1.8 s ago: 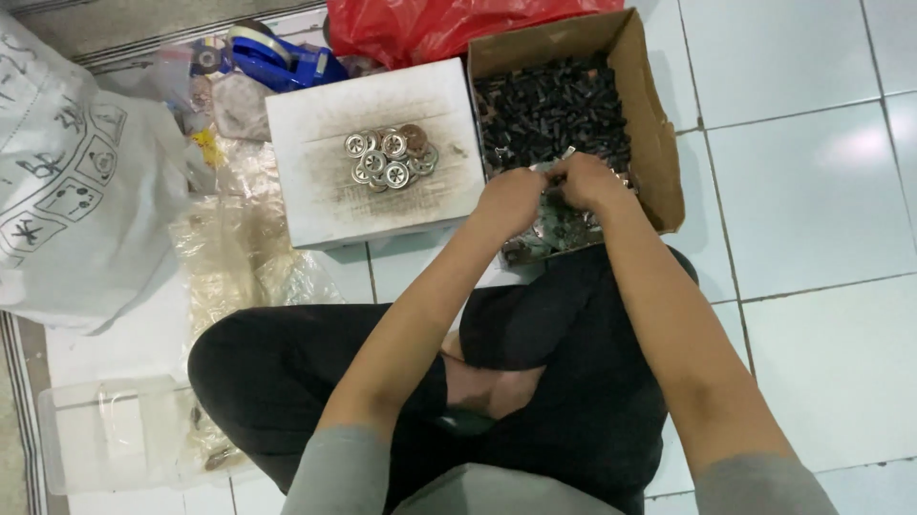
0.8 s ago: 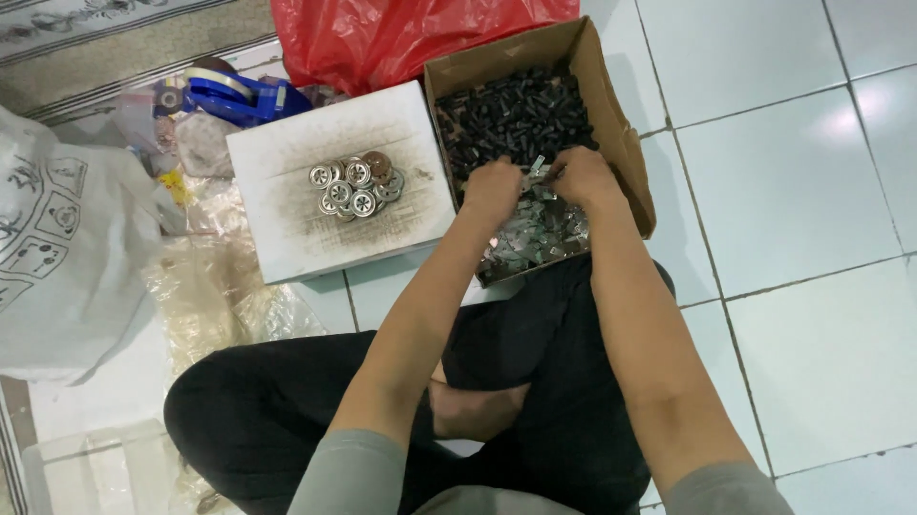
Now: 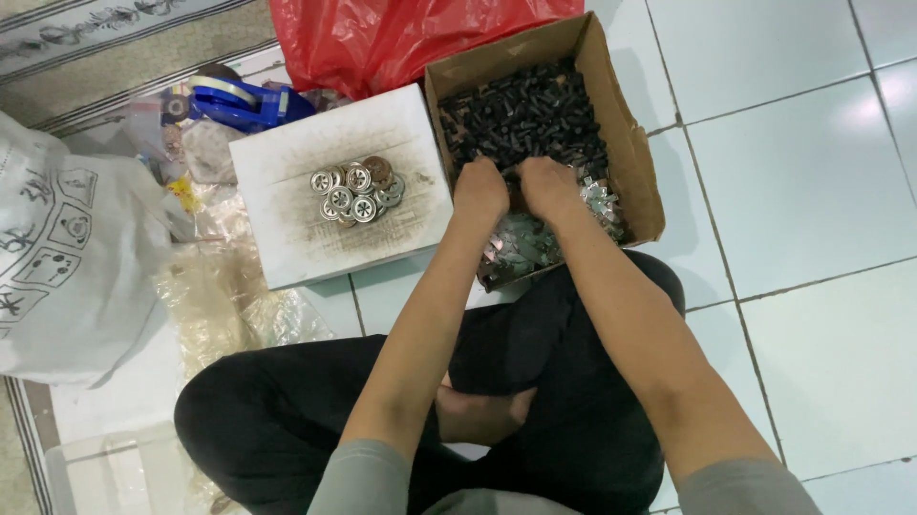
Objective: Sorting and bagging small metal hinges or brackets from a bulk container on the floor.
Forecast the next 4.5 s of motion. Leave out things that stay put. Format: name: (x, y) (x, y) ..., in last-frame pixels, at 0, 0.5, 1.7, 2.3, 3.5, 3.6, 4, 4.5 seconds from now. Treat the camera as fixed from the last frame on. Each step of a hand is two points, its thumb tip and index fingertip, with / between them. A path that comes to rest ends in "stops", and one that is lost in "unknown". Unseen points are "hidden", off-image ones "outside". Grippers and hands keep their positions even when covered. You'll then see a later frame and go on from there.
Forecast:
bunch of round metal discs: (357, 192) (357, 192) (357, 192) (357, 192) (357, 192) (357, 192) (372, 186) (372, 168)
bunch of flat metal brackets: (513, 186) (522, 176) (550, 187) (529, 194) stops
left hand: (491, 180)/(479, 170) (509, 173)/(512, 157) (528, 233)/(525, 237) (537, 239)/(532, 247) (412, 199)/(413, 186) (374, 199)/(381, 183) (355, 206)/(342, 180) (308, 207)/(303, 204)
right hand: (532, 180)/(525, 183) (531, 174)/(541, 173) (589, 208)/(582, 204) (565, 230)/(557, 234) (439, 177)/(439, 173) (413, 173)/(410, 164) (386, 180)/(378, 160) (372, 226)/(385, 170)

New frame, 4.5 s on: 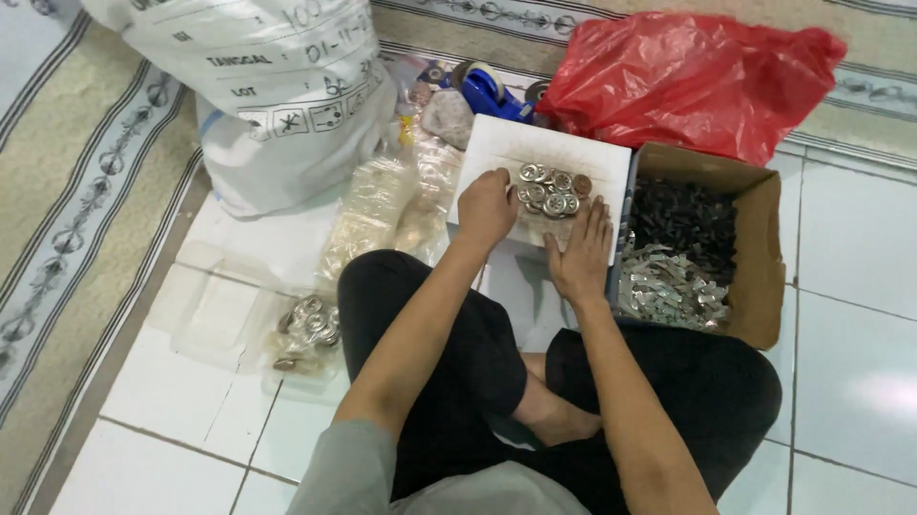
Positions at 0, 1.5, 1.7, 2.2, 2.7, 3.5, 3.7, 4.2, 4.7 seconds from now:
small clear plastic bag: hidden (544, 300) (578, 298) (586, 310) (583, 276) (573, 231) (563, 231) (562, 228) (546, 219)
left hand: (512, 192)/(506, 187) (499, 292)/(493, 287) (564, 315)/(553, 306) (577, 313)/(575, 305) (560, 266)/(559, 265) (560, 231)/(564, 226) (552, 226)/(559, 220) (562, 236)/(552, 198) (525, 213)/(528, 192)
right hand: (546, 234)/(586, 200) (609, 295)/(662, 270) (606, 310)/(594, 305) (596, 305)/(594, 305) (592, 289)/(588, 280) (583, 229)/(605, 204) (571, 237)/(572, 226) (588, 214)/(577, 196) (555, 237)/(565, 214)

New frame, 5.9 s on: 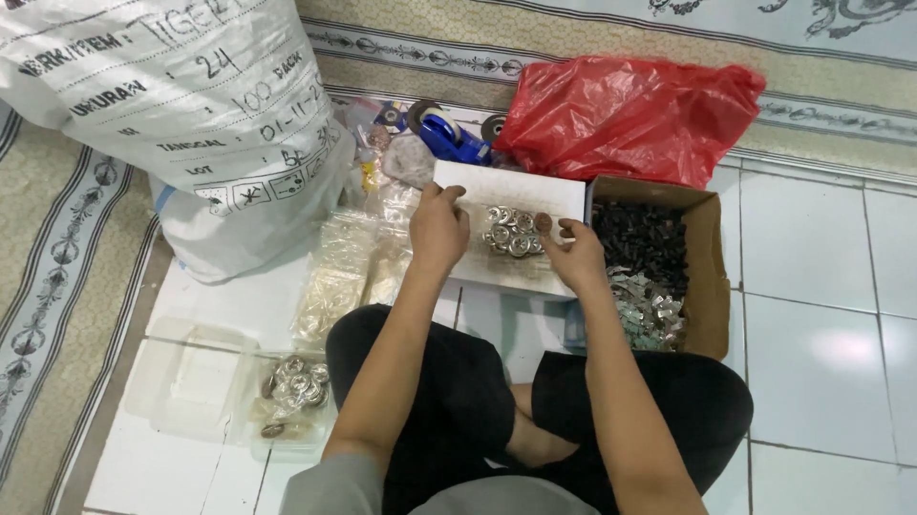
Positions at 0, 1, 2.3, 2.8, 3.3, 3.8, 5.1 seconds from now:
small clear plastic bag: (494, 229) (500, 233) (516, 223) (493, 216) (494, 216) (492, 222) (493, 224)
bunch of round metal discs: (514, 233) (517, 243) (526, 252) (507, 238) (507, 241) (502, 220) (499, 240)
left hand: (458, 214)/(460, 193) (485, 231)/(489, 220) (498, 217)/(499, 207) (470, 200)/(475, 197) (472, 204)/(475, 201) (476, 205)/(479, 203) (478, 217)/(485, 200)
right hand: (543, 237)/(563, 225) (523, 249)/(532, 229) (537, 218)/(537, 206) (514, 247)/(525, 215) (525, 222)/(525, 225) (510, 188)/(501, 180) (510, 221)/(501, 211)

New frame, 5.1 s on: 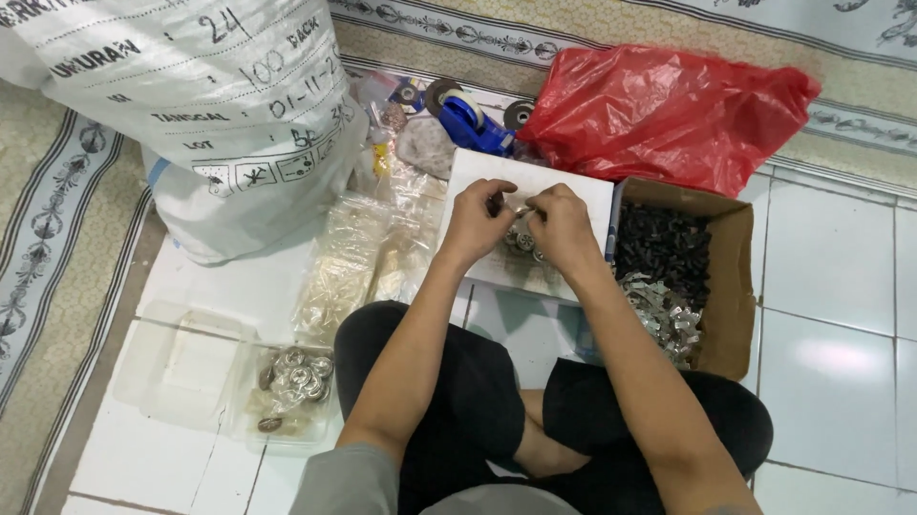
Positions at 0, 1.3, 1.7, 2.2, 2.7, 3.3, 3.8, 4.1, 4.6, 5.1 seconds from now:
small clear plastic bag: (519, 219) (515, 214) (514, 213) (510, 214) (501, 217) (506, 208) (506, 204) (508, 205) (498, 214) (502, 213)
bunch of round metal discs: (523, 236) (530, 235) (528, 228) (528, 242) (528, 242) (530, 229) (520, 238) (550, 201) (505, 191) (536, 259)
left hand: (504, 211)/(513, 192) (497, 202)/(502, 189) (498, 195)/(500, 188) (491, 186)/(494, 184) (486, 185)/(490, 184) (489, 192)/(492, 186) (490, 194)/(492, 185) (487, 187)/(489, 184) (482, 183)/(487, 182) (490, 188)/(492, 180)
right hand: (537, 217)/(528, 205) (518, 264)/(563, 217) (548, 245)/(540, 233) (526, 194)/(520, 180) (510, 200)/(498, 171) (519, 258)/(541, 192) (530, 233)/(528, 215) (559, 203)/(555, 195) (509, 198)/(503, 186) (519, 207)/(509, 200)

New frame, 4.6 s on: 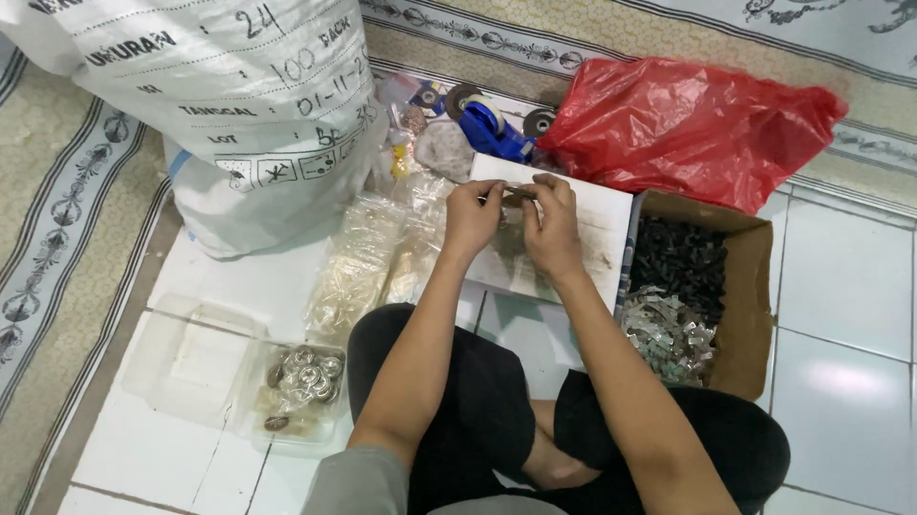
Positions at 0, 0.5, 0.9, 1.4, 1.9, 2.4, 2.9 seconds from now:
small clear plastic bag: (512, 217) (516, 217) (519, 216) (527, 211) (540, 210) stops
bunch of round metal discs: (521, 195) (547, 264) (547, 264) (547, 264) (559, 263) (560, 255) (580, 216)
left hand: (498, 187)/(501, 185) (506, 191)/(508, 183) (504, 200)/(510, 177) (507, 193)/(508, 174) (517, 194)/(524, 180) (514, 197)/(519, 187) (519, 199)/(523, 190)
right hand: (524, 202)/(519, 190) (533, 212)/(523, 205) (534, 212)/(531, 204) (544, 202)/(547, 190) (534, 276)/(583, 257) (548, 266)/(568, 251) (565, 218)/(582, 212)

